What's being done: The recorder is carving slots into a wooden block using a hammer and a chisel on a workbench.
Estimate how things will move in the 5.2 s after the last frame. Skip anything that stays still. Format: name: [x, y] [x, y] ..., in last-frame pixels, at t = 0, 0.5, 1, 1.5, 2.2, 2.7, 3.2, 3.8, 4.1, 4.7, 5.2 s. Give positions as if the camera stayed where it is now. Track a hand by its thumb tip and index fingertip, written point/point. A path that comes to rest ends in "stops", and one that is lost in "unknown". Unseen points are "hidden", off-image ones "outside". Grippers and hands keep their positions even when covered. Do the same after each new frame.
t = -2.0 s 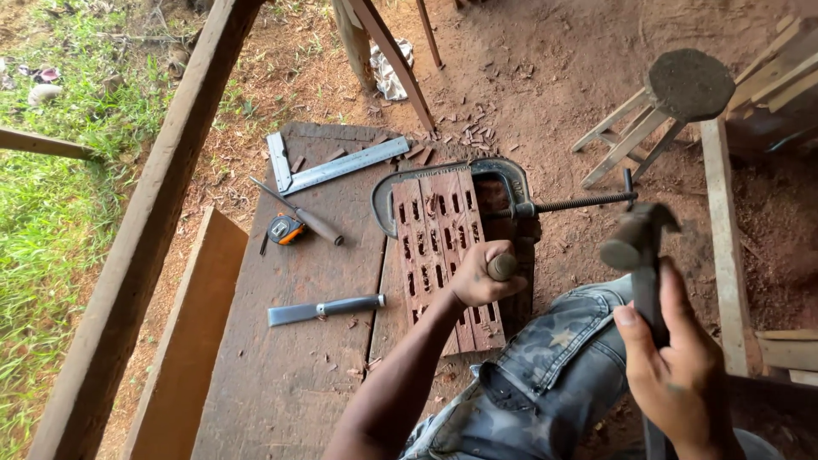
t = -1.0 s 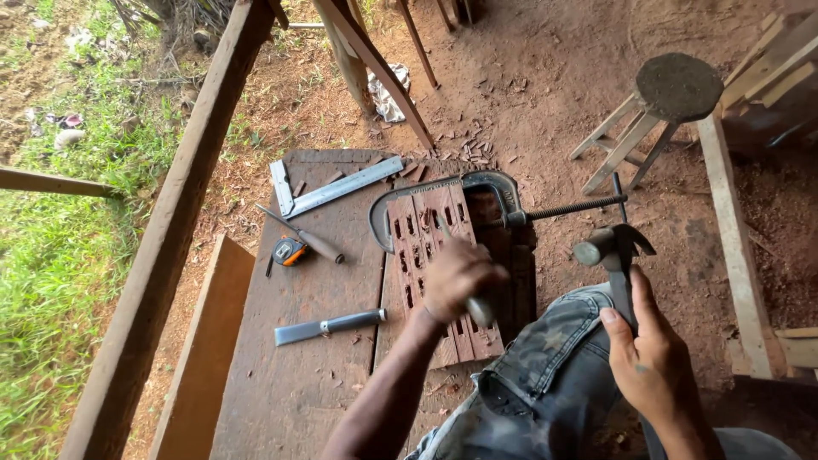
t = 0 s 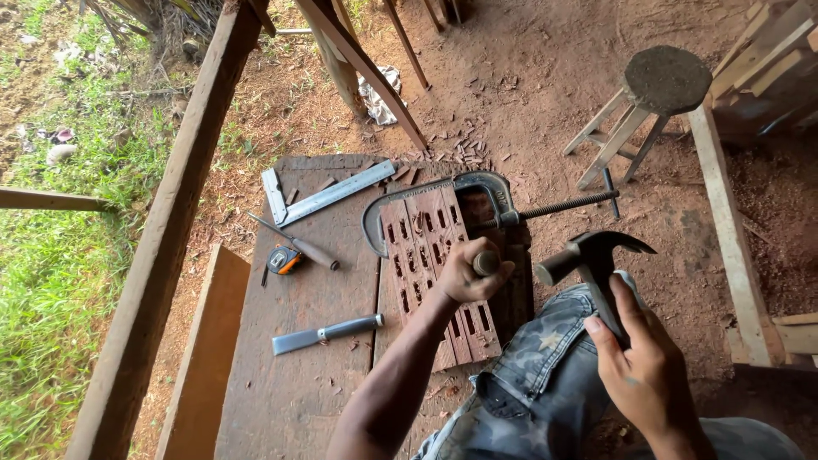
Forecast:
black claw hammer: [599, 284] [521, 274] [587, 262] [591, 264] [586, 265] [587, 268] [582, 274] stops
wooden-handled chisel: [482, 264] [473, 274] [461, 209] [444, 222] [457, 210] [452, 209] [459, 267] [460, 303] [436, 245] [445, 243] [478, 253]
left hand: [504, 264]/[489, 262] [499, 280]/[493, 264] [484, 201]/[487, 197] [448, 183]/[452, 191] [475, 204]/[469, 193] [468, 203]/[465, 190] [457, 281]/[469, 265] [470, 319]/[466, 305] [459, 252]/[452, 235] [472, 247]/[463, 244] [492, 271]/[493, 261]
right hand: [593, 326]/[618, 276] [543, 315]/[541, 268] [587, 299]/[603, 253] [588, 303]/[607, 259] [582, 307]/[601, 262] [582, 305]/[605, 261] [583, 313]/[601, 269] [581, 315]/[596, 269] stops

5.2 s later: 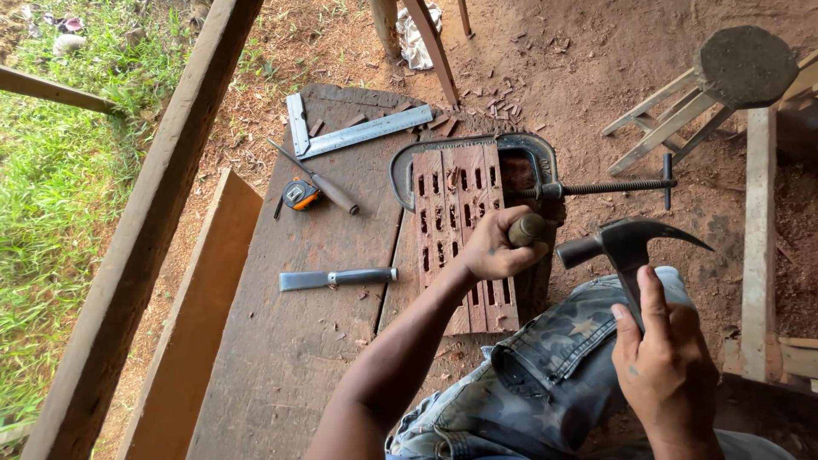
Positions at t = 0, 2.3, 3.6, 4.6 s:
black claw hammer: [630, 271] [516, 258] [707, 249] [708, 259]
wooden-handled chisel: [523, 233] hidden [502, 189] [492, 221]
left hand: [534, 254]/[538, 243] [524, 267]/[530, 252] [526, 177]/[518, 178] [525, 218]/[515, 222]
right hand: [622, 311]/[649, 268] [566, 299]/[571, 262] [683, 285]/[727, 243] [682, 290]/[731, 247]

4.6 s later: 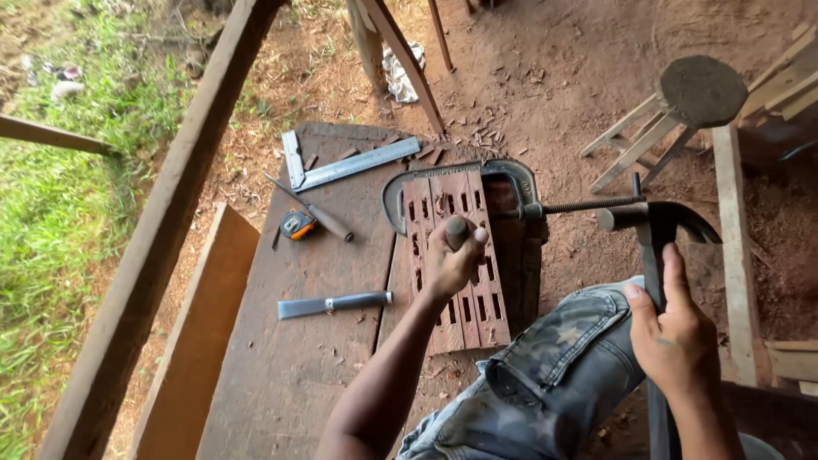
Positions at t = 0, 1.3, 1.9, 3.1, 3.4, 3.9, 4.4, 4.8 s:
black claw hammer: [653, 262] [655, 270] [660, 272] [726, 329] [577, 257] [578, 279] [653, 270] [655, 270]
wooden-handled chisel: [458, 238] [492, 250] [451, 253] [493, 258] [485, 258] [485, 248] [495, 332] [490, 307]
left hand: [485, 233]/[479, 238] [519, 267]/[502, 265] [485, 258]/[477, 263] [518, 269]/[498, 269] [514, 266]/[496, 262] [514, 251]/[495, 250] [527, 320]/[504, 326] [519, 292]/[505, 289]
right hand: [634, 292]/[671, 251] [639, 296]/[676, 257] [644, 298]/[679, 255] [646, 330]/[638, 315] [592, 317]/[602, 272] [579, 324]/[591, 269] [642, 305]/[670, 261] [639, 307]/[669, 265]

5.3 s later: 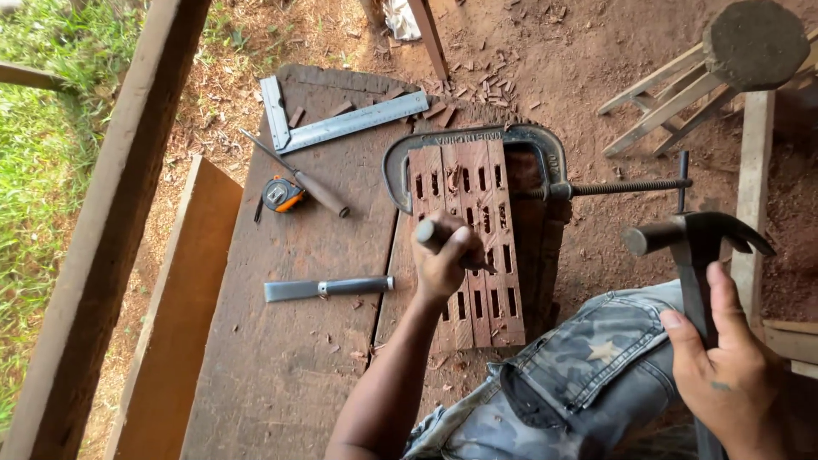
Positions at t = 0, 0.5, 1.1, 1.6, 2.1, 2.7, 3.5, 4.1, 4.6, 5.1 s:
black claw hammer: [694, 279] [695, 275] [677, 270] [477, 280] [518, 283] [593, 272] [669, 281] [665, 283] [662, 282] [671, 283]
wooden-handled chisel: [445, 243] [438, 254] [433, 266] hidden hidden [484, 207] [430, 209] [479, 217] [493, 202] [501, 189]
left hand: [471, 236]/[465, 239] [455, 251]/[446, 248] [456, 268]/[448, 267] [482, 268]/[485, 238] [513, 263]/[516, 248] [507, 203]/[508, 207] [465, 219]/[427, 172] [509, 217]/[499, 213] [523, 209]/[508, 212] [533, 193]/[522, 189]
right hand: [675, 319]/[717, 272] [675, 319]/[720, 271] [665, 316]/[707, 266] [527, 321]/[497, 264] [554, 332]/[550, 274] [597, 326]/[607, 268] [649, 322]/[686, 270] [647, 325]/[690, 276] [644, 325]/[687, 278] [650, 326]/[693, 284]

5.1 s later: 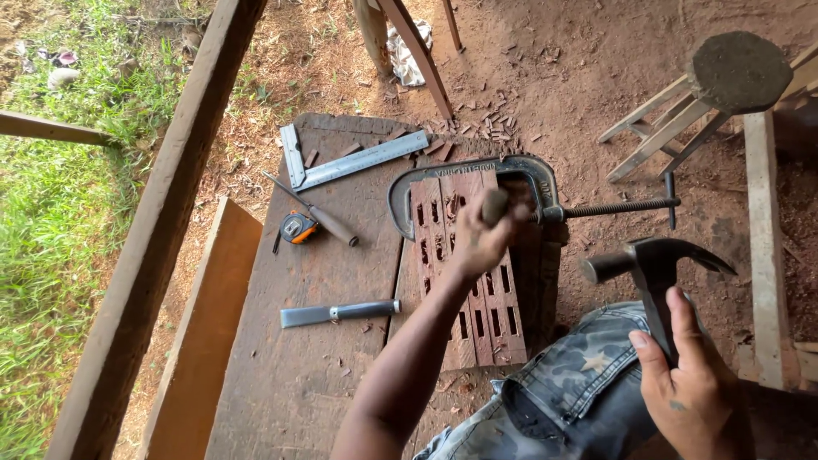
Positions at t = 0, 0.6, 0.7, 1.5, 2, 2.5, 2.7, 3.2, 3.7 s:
black claw hammer: [656, 294] [663, 303] [665, 305] [683, 313] [697, 317] [697, 321] [695, 320] [713, 331] [753, 365]
wooden-handled chisel: [492, 210] [514, 342] [513, 337] [521, 317] [526, 306] [480, 314] [486, 315] [511, 308] [487, 307]
left hand: [521, 212]/[512, 209] [555, 372]/[533, 349] [560, 369]/[534, 344] [571, 328]/[534, 327] [569, 302]/[541, 310] [516, 335]/[502, 332] [523, 335]/[506, 331] [553, 315]/[526, 318] [523, 324]/[500, 323]
right hand: [639, 337]/[676, 294] [645, 344]/[683, 304] [648, 347]/[685, 307] [663, 359]/[696, 313] [675, 368]/[707, 318] [675, 378]/[706, 321] [672, 376]/[701, 320] [684, 393]/[727, 330] [762, 378]/[755, 353]

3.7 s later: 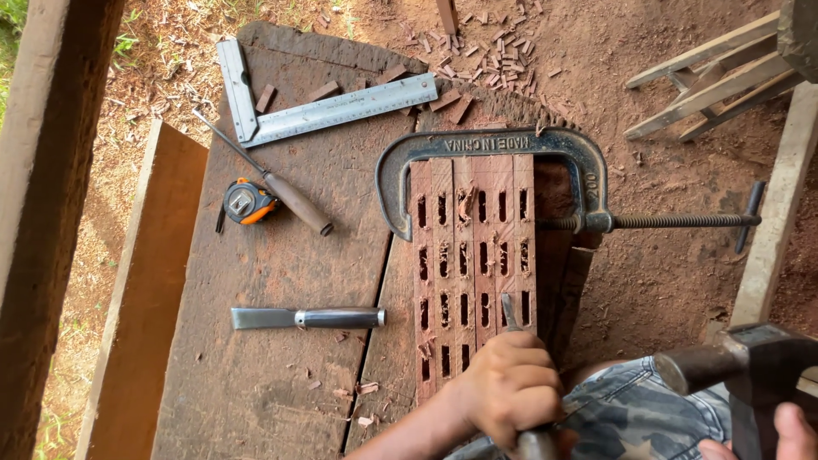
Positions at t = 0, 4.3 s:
black claw hammer: [759, 394] [554, 408]
wooden-handled chisel: [524, 383] [457, 347]
left hand: [577, 426]/[541, 410] [537, 319]/[545, 307]
right hand: [768, 412]/[763, 380] [579, 450]/[608, 418]

